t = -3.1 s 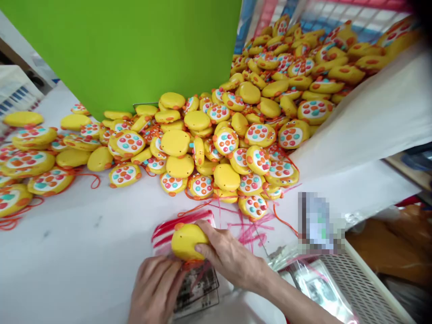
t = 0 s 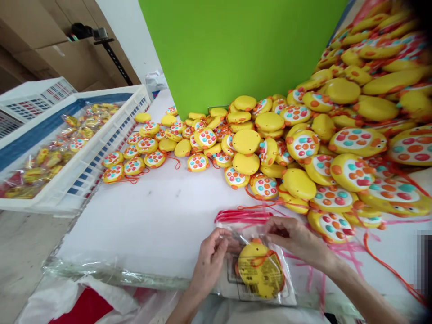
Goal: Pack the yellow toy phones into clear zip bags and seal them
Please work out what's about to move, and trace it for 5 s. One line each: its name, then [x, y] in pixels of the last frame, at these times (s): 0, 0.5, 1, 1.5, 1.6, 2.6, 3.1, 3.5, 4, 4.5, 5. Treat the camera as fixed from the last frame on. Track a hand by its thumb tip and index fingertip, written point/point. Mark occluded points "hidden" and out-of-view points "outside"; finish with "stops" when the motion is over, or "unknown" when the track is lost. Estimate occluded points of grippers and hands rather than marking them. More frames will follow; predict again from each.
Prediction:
yellow toy phone: [261, 269] [258, 271] [56, 140] hidden hidden hidden hidden hidden hidden hidden hidden
clear zip bag: [257, 265] [255, 265] [56, 141] hidden hidden hidden hidden hidden hidden hidden hidden
yellow toy phone: [198, 162] [198, 162] [198, 162] [198, 162] [198, 162] [198, 162] [199, 163] [200, 177] [226, 216] [238, 213] [254, 233]
clear zip bag: hidden hidden hidden hidden hidden hidden hidden hidden hidden [229, 262] [234, 269]
stack of clear zip bags: [251, 255] [251, 255] [247, 264] [229, 269] [231, 268] [231, 263] [234, 254] stops
left hand: [230, 237]/[232, 239] [231, 257]/[221, 265] [178, 224]/[175, 214] [203, 244]/[195, 225] [205, 243]/[198, 224] [200, 237]/[195, 219] [199, 173]/[201, 158] [194, 184]/[198, 173] [217, 219]/[221, 203] [231, 252]/[234, 234] [225, 247]/[227, 238]
right hand: [265, 234]/[267, 239] [271, 225]/[264, 227] [242, 224]/[242, 213] [226, 225]/[226, 217] [251, 214]/[249, 204] [274, 221]/[272, 224] unknown

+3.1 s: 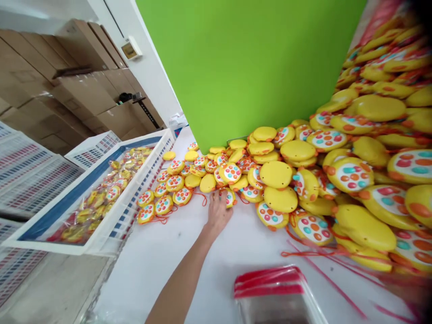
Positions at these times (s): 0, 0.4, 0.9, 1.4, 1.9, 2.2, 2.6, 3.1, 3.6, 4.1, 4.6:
yellow toy phone: [227, 198] [233, 219] [277, 283] [290, 275] [322, 310] outside [292, 302] [303, 311] outside outside outside
left hand: [228, 209]/[228, 192] [227, 226]/[229, 214] [265, 282]/[266, 257] outside/[287, 298] [278, 319]/[279, 304] [286, 320]/[297, 318] outside [261, 299]/[262, 300] [271, 297]/[276, 296] [279, 307]/[291, 316] [271, 303]/[277, 309]

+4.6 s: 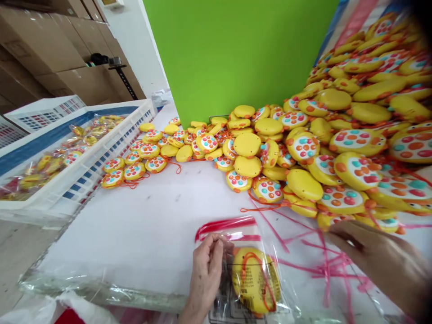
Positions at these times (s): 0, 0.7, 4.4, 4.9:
yellow toy phone: hidden hidden [233, 202] [256, 252]
left hand: [224, 238]/[229, 245] [220, 239]/[222, 237] [232, 196]/[226, 190] [241, 231]/[233, 214]
right hand: [337, 231]/[335, 232] [271, 238]/[277, 243] [280, 274]/[269, 248] [274, 272]/[267, 238]

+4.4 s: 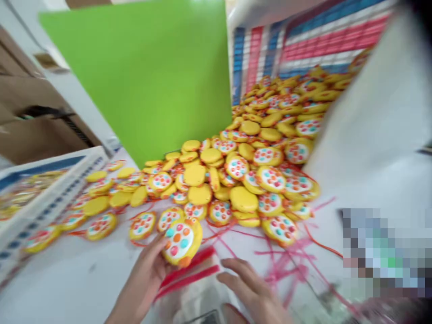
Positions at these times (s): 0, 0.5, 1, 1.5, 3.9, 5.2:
yellow toy phone: [182, 242] [210, 289] [223, 232] [206, 229] outside [196, 316]
clear zip bag: hidden hidden [203, 318] [201, 323] [198, 316] [195, 313]
left hand: [176, 237]/[177, 230] [195, 270]/[192, 252] [210, 309]/[210, 287] [202, 304]/[207, 281] [175, 277]/[184, 275] [171, 274]/[176, 281]
right hand: [230, 305]/[215, 281] [224, 306]/[212, 270] [224, 235]/[224, 220] [202, 234]/[208, 211] [197, 270]/[195, 276] [246, 249]/[245, 245]

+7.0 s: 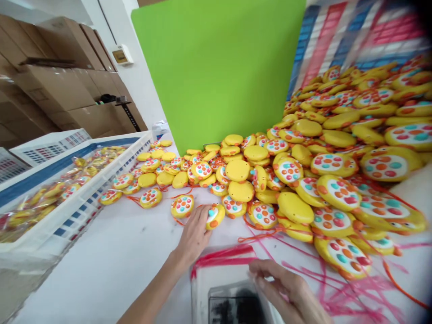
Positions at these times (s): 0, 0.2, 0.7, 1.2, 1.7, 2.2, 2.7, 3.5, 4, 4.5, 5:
yellow toy phone: [214, 216] [233, 243] [242, 274] [240, 280] [246, 261] [258, 234] [276, 283] [237, 264] [234, 282] outside outside
clear zip bag: hidden hidden hidden hidden [234, 311] [236, 316] [247, 318] [235, 320] outside [240, 319] [248, 320]
left hand: [206, 227]/[214, 206] [220, 254]/[231, 230] [235, 277]/[245, 259] [224, 282]/[241, 259] [237, 298]/[242, 284] [234, 286]/[242, 270] [234, 281]/[231, 263] [236, 285]/[239, 290] [212, 262]/[216, 272] [221, 264]/[227, 267] [225, 273]/[234, 279]
right hand: [259, 279]/[251, 266] [257, 253]/[243, 250] [254, 266]/[245, 258] [253, 299]/[243, 260] [255, 263]/[255, 238] [271, 237]/[266, 223] [276, 278]/[270, 268] [251, 262]/[245, 243] [254, 271]/[246, 257] [233, 269]/[235, 280] [243, 258]/[240, 264]

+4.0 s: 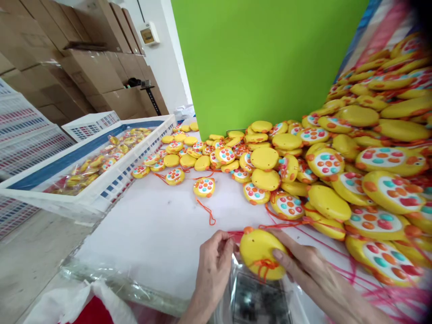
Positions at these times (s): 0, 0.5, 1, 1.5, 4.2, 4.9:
yellow toy phone: [263, 254] [270, 292] [279, 292] [275, 287] [146, 179] [146, 179]
clear zip bag: [260, 293] [264, 286] [273, 288] [271, 282] [146, 182] [146, 182]
yellow toy phone: [205, 186] [205, 186] [205, 186] [205, 186] [206, 185] [224, 211]
left hand: [235, 237]/[237, 246] [243, 240]/[248, 244] [247, 249]/[255, 256] [241, 241]/[246, 250] [210, 196]/[202, 180] [217, 217]/[223, 203]
right hand: [278, 251]/[268, 239] [253, 247]/[255, 257] [265, 238]/[262, 244] [366, 265]/[358, 255] unknown

